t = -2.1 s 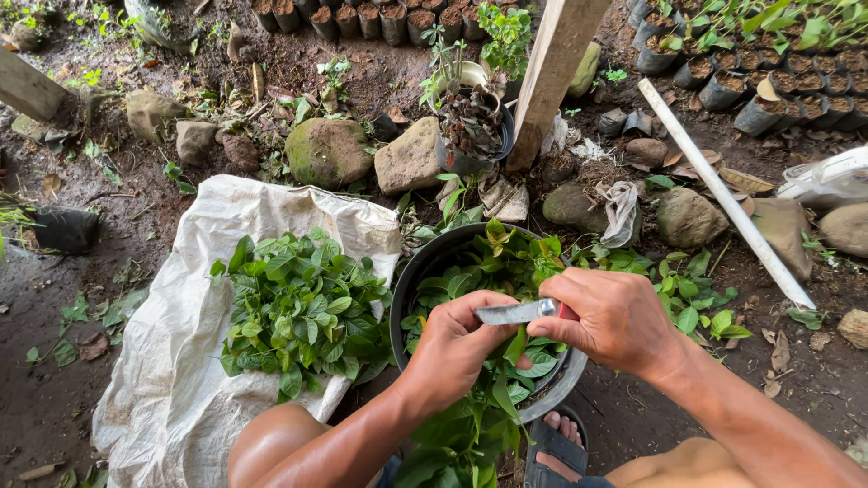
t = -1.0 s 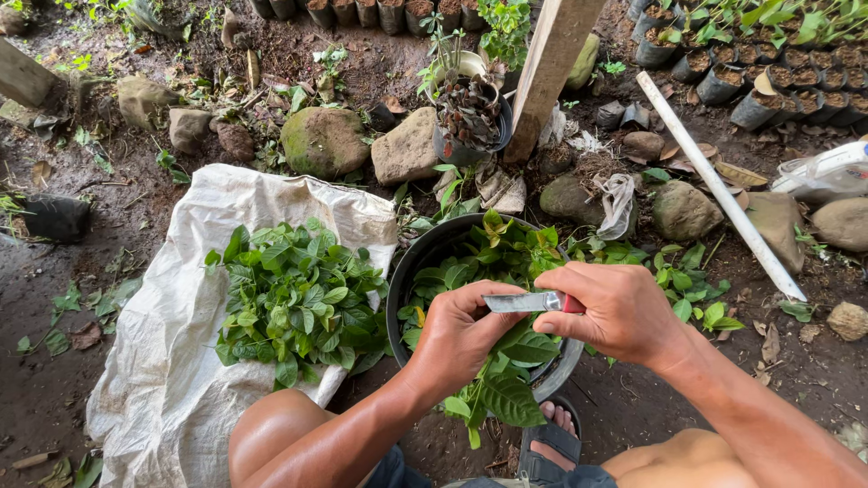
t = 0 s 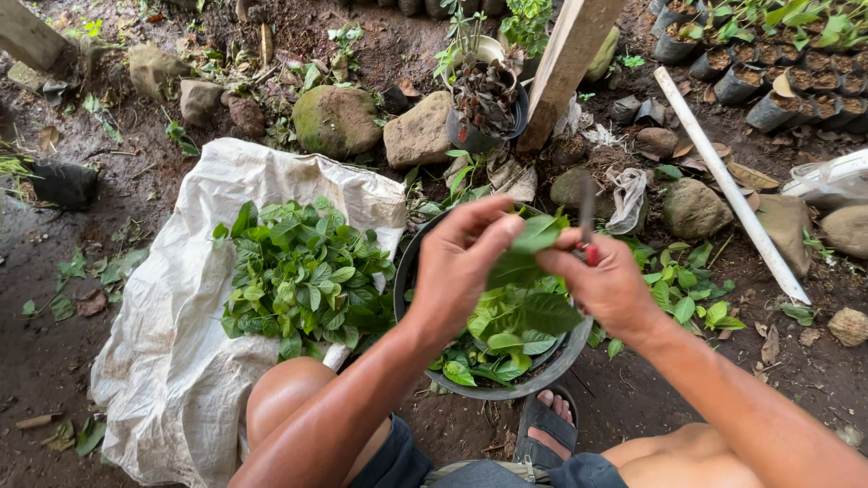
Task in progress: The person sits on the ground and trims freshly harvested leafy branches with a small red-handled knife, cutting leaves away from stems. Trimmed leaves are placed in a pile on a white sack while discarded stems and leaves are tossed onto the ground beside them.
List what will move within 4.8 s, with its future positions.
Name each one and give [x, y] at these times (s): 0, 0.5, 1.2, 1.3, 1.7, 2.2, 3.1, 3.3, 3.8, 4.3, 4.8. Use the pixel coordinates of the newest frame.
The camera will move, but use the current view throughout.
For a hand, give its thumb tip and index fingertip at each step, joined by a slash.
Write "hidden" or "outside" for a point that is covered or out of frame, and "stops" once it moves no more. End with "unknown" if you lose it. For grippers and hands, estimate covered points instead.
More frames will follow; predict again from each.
small red-handled knife: [587, 233] [629, 225] [634, 223] [639, 217] [606, 223] [560, 239] [524, 293] [527, 303] [518, 314] [586, 276] [522, 301]
large broad-leaved sprig: [529, 278] [551, 266] [549, 263] [548, 257] [548, 271] [510, 292] [480, 365] [477, 373] [498, 378] [470, 297] [474, 276]
left hand: [509, 230]/[508, 208] [504, 304]/[502, 269] [510, 281]/[511, 274] [488, 261]/[485, 256] [529, 303]/[525, 288] [509, 289]/[496, 285] [489, 313]/[491, 321] [485, 322]/[486, 322] [500, 321]/[507, 318] [448, 253]/[451, 257] [453, 239]/[456, 243]
right hand: [549, 258]/[543, 258] [584, 237]/[575, 236] [591, 236]/[591, 241] [595, 228]/[598, 237] [569, 235]/[571, 238] [529, 253]/[530, 258] [527, 301]/[548, 320] [535, 312]/[542, 322] [519, 326]/[532, 313] [546, 294]/[550, 288] [520, 310]/[521, 297]

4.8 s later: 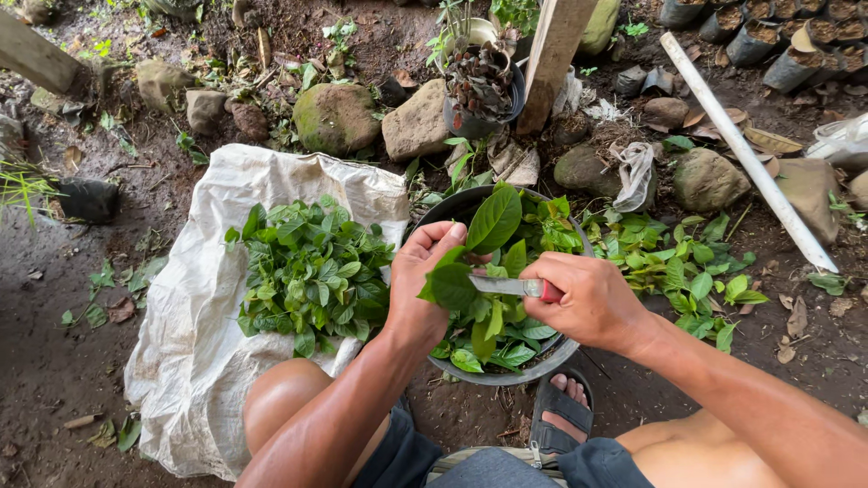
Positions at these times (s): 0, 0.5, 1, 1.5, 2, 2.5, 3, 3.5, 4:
small red-handled knife: [530, 287] [656, 223] [559, 260] [640, 215] [515, 285] [599, 232] [728, 224] [664, 237] [601, 238]
large broad-leaved sprig: [481, 264] [493, 245] [500, 246] [461, 216] [474, 218] [456, 205] [339, 321] hidden hidden
thin-stemmed leafy sprig: hidden hidden hidden hidden hidden hidden hidden [485, 253] [523, 224]
left hand: [457, 229]/[461, 232] [453, 216]/[456, 217] [461, 221]/[461, 219] [409, 198]/[413, 198] [431, 203]/[436, 202] [400, 195]/[405, 194] [394, 266]/[381, 247] [478, 219]/[473, 227] [485, 205]/[490, 213]
right hand: [529, 296]/[529, 283] [627, 235]/[633, 209] [534, 282]/[541, 283] [621, 219]/[630, 210] [525, 283]/[526, 260] [576, 226]/[575, 233] [691, 245]/[724, 220] [627, 250]/[639, 229] [563, 267]/[569, 242]

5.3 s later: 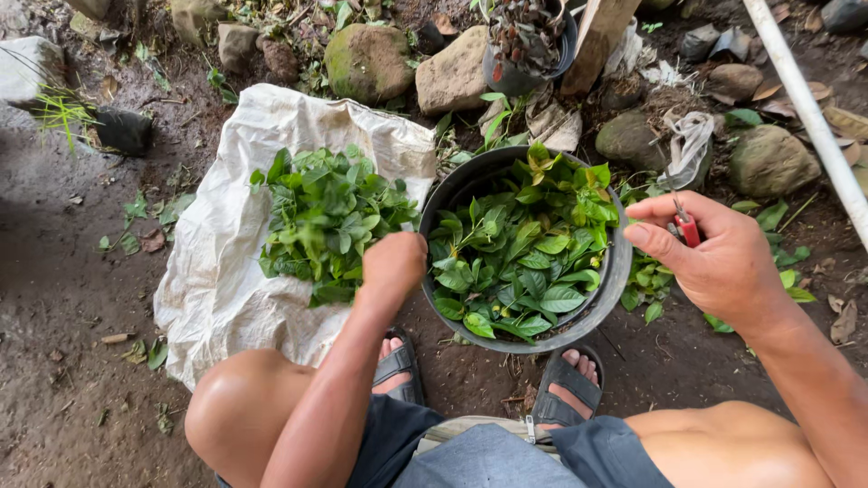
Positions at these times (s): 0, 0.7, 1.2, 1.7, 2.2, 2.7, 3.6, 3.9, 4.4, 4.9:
small red-handled knife: [684, 221] [651, 237] [583, 244] [602, 236] [581, 254] [562, 274] [608, 217] [595, 239] [562, 268] hidden
dark green leafy sprig: [468, 244] [473, 225] [501, 220] [552, 253] [530, 307] [527, 327] [517, 319] [514, 320] [542, 335] [529, 359]
left hand: [418, 250]/[418, 252] [443, 250]/[434, 246] [490, 276]/[474, 259] [515, 252]/[526, 235] [537, 264]/[544, 261] [550, 279]/[558, 276] [543, 267]/[531, 264] [538, 263]/[537, 261] [540, 270]/[550, 265] [541, 284]/[551, 287]
right hand: [633, 234]/[635, 215] [610, 252]/[612, 237] [566, 259]/[561, 223] [564, 267]/[566, 258] [577, 274]/[584, 249] [555, 294]/[595, 275] [617, 234]/[617, 245] [598, 256]/[597, 250] [554, 288]/[576, 261] [696, 183]/[668, 198]

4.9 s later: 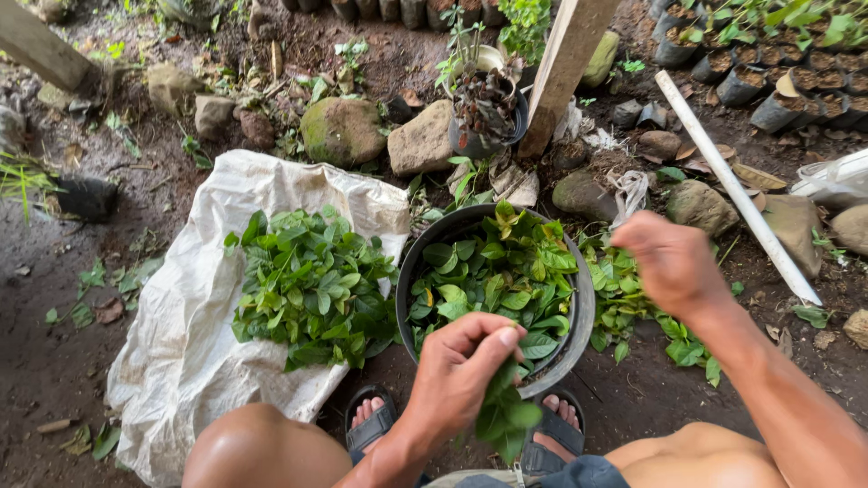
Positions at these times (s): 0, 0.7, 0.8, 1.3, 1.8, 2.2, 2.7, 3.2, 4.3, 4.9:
small red-handled knife: hidden hidden hidden [606, 298] [582, 285] [581, 295] [549, 313] [542, 316] [543, 317] [576, 317]
light green leafy sprig: hidden [452, 310] [448, 309] [466, 261] [511, 286] [515, 374] [519, 401] [528, 369] [506, 412] [490, 341]
left hand: [507, 332]/[517, 334] [470, 342]/[455, 344] [483, 341]/[463, 343] [486, 286]/[486, 302] [496, 291]/[489, 301] [526, 320]/[524, 311] [521, 322]/[532, 309] [521, 325]/[524, 314] [520, 318]/[531, 321] [467, 269]/[477, 269]
right hand: [628, 236]/[608, 248] [648, 269]/[618, 281] [633, 273]/[605, 286] [565, 324]/[562, 305] [546, 300]/[550, 303] [544, 309]/[545, 306] [540, 335]/[552, 299] [534, 336]/[553, 306] [538, 336]/[551, 311] [546, 334]/[548, 322]

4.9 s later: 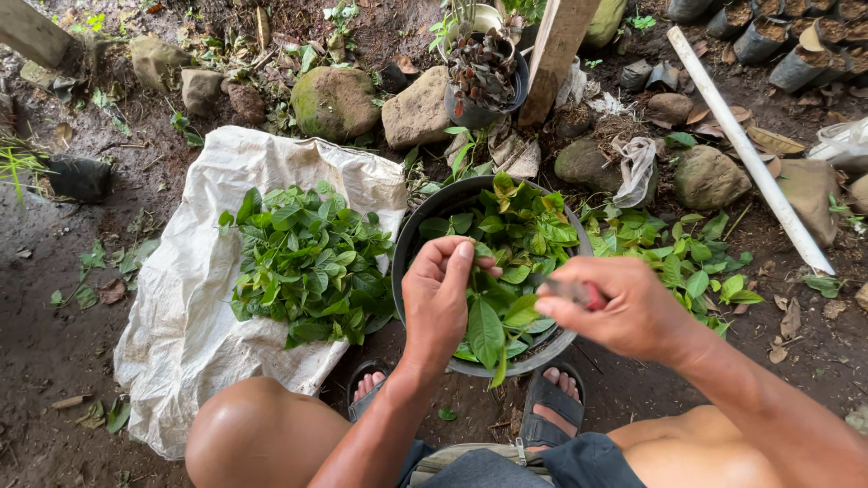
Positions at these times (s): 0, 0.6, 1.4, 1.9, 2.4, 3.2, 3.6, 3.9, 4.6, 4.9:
small red-handled knife: [579, 293] [526, 288] [643, 243] [611, 253] [596, 264] [566, 262] [558, 276] [541, 281] [581, 258] [554, 285]
light green leafy sprig: [491, 319] [489, 281] hidden hidden hidden hidden hidden hidden hidden hidden
small leafy sprig: hidden hidden hidden [461, 298] [480, 274] [538, 298] [521, 318] [496, 347] [507, 324] [511, 336]
left hand: [466, 245]/[476, 245] [433, 245]/[442, 237] [471, 325]/[471, 325] [457, 322]/[456, 321] [470, 306]/[463, 308] [503, 280]/[495, 265] [503, 269]/[507, 268] [516, 283]/[523, 281] [521, 286]/[525, 282] [528, 288]/[536, 286]
right hand: [548, 310]/[550, 298] [529, 295]/[543, 293] [621, 261]/[641, 247] [590, 270]/[604, 252] [577, 284]/[584, 265] [539, 290]/[536, 290] [529, 293]/[527, 289] [532, 299]/[547, 273] [581, 275]/[583, 263] [546, 303]/[557, 279]

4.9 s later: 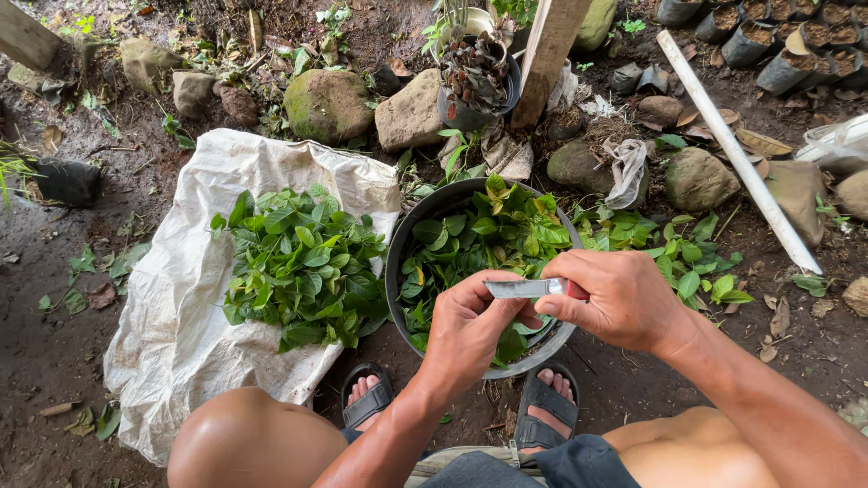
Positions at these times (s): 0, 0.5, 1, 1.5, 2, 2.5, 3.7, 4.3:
small red-handled knife: [547, 287] [548, 290] [565, 278] [534, 293] [522, 293] [537, 287] [538, 265] [707, 224]
small leafy sprig: [505, 339] [500, 350] [470, 290] [469, 285] [464, 279] [479, 292] [469, 274] hidden
left hand: [521, 290]/[529, 289] [524, 298]/[536, 303] [400, 235]/[413, 231] [397, 232]/[414, 226] [392, 231]/[406, 226] [411, 233]/[426, 231] [389, 240]/[403, 234] [433, 308]/[430, 308]
right hand: [539, 306]/[550, 281] [549, 304]/[559, 286] [538, 299]/[541, 294] [516, 311]/[521, 298] [509, 310]/[515, 293] [514, 303]/[519, 298] [520, 286]/[523, 294] [668, 233]/[681, 230]

